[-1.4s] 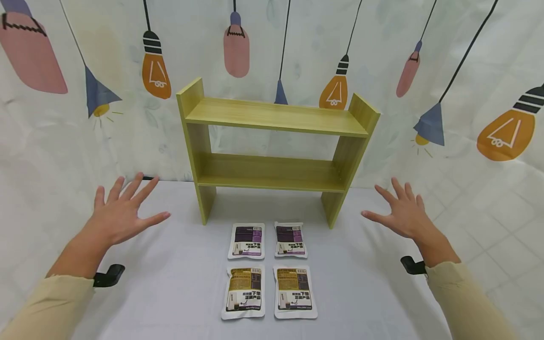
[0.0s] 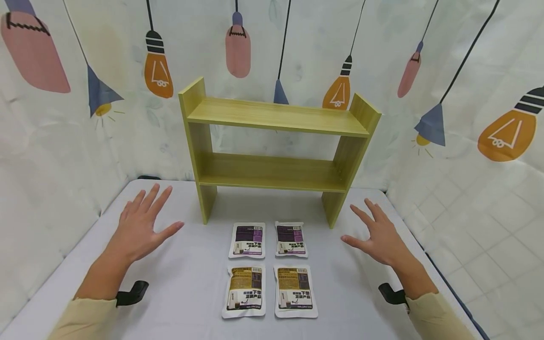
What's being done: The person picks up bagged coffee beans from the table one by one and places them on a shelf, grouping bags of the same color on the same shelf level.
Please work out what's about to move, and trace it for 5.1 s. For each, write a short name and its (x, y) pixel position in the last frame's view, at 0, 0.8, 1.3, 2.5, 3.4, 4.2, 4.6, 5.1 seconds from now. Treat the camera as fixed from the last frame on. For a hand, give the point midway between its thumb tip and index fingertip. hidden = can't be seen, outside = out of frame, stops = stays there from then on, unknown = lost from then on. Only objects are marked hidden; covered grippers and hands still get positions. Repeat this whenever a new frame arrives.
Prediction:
left hand: (163, 208) (176, 193) (178, 176) (184, 152) stops
right hand: (342, 224) (316, 233) (302, 231) (286, 230) (281, 236) stops

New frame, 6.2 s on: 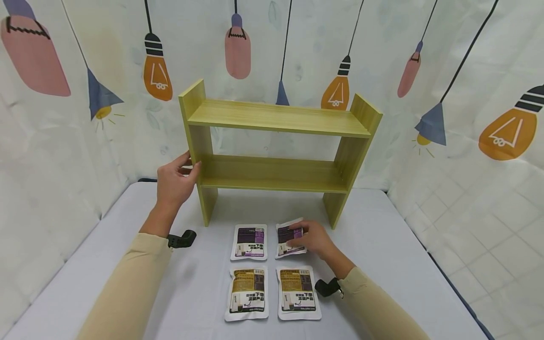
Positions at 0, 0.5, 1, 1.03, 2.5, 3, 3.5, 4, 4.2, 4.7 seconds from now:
purple and white coffee bag: (292, 238) (292, 237) (293, 234) (293, 234) (303, 228) (306, 225) (309, 221) (313, 214) (315, 210) (320, 201)
right hand: (280, 239) (281, 237) (283, 235) (283, 235) (295, 228) (298, 224) (301, 220) (306, 212) (308, 208) (312, 198)

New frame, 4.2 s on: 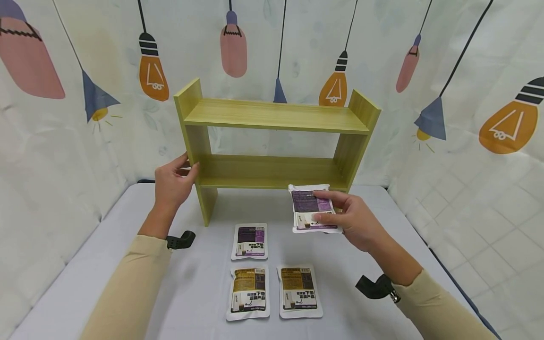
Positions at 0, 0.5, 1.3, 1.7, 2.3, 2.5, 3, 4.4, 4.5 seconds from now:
purple and white coffee bag: (314, 209) (318, 199) (320, 183) (322, 175) (323, 161) (325, 155) (326, 143) (322, 129) (322, 129)
right hand: (307, 206) (311, 197) (313, 180) (314, 171) (317, 155) (318, 149) (321, 135) (316, 126) (316, 127)

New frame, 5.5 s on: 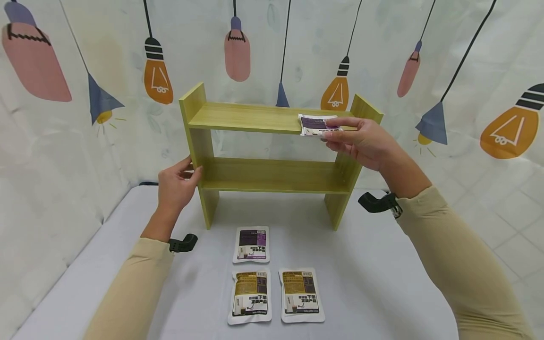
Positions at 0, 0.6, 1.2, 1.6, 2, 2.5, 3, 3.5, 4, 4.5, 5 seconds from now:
right hand: (318, 125) (318, 125) (318, 124) (318, 123) (317, 122) (318, 122) (323, 122) (316, 154) (301, 181) (283, 201) (269, 215)

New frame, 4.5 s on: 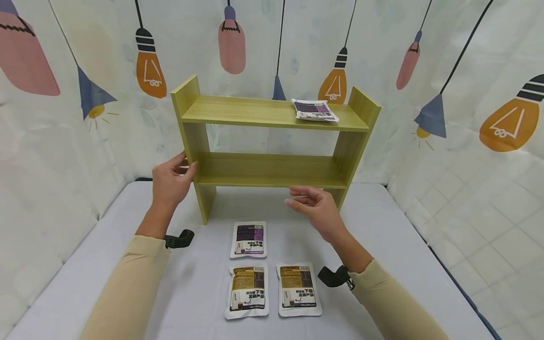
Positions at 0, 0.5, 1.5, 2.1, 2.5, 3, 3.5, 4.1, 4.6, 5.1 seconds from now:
right hand: (280, 197) (265, 211) (247, 230) (246, 231) (246, 235) (242, 237) stops

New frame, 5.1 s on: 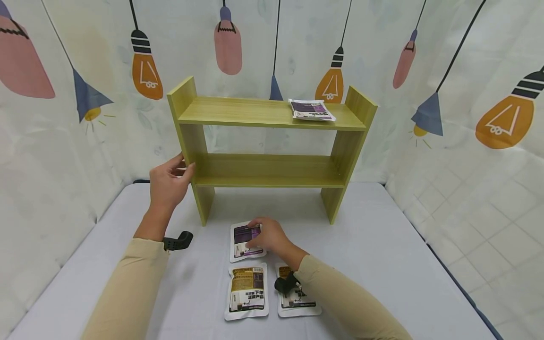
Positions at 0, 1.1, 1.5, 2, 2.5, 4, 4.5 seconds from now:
purple and white coffee bag: (248, 241) (247, 239) (246, 238) (246, 237) (247, 235) (250, 229) (252, 223)
right hand: (237, 239) (234, 240) (234, 239) (235, 237) (237, 236) (241, 228) (244, 222)

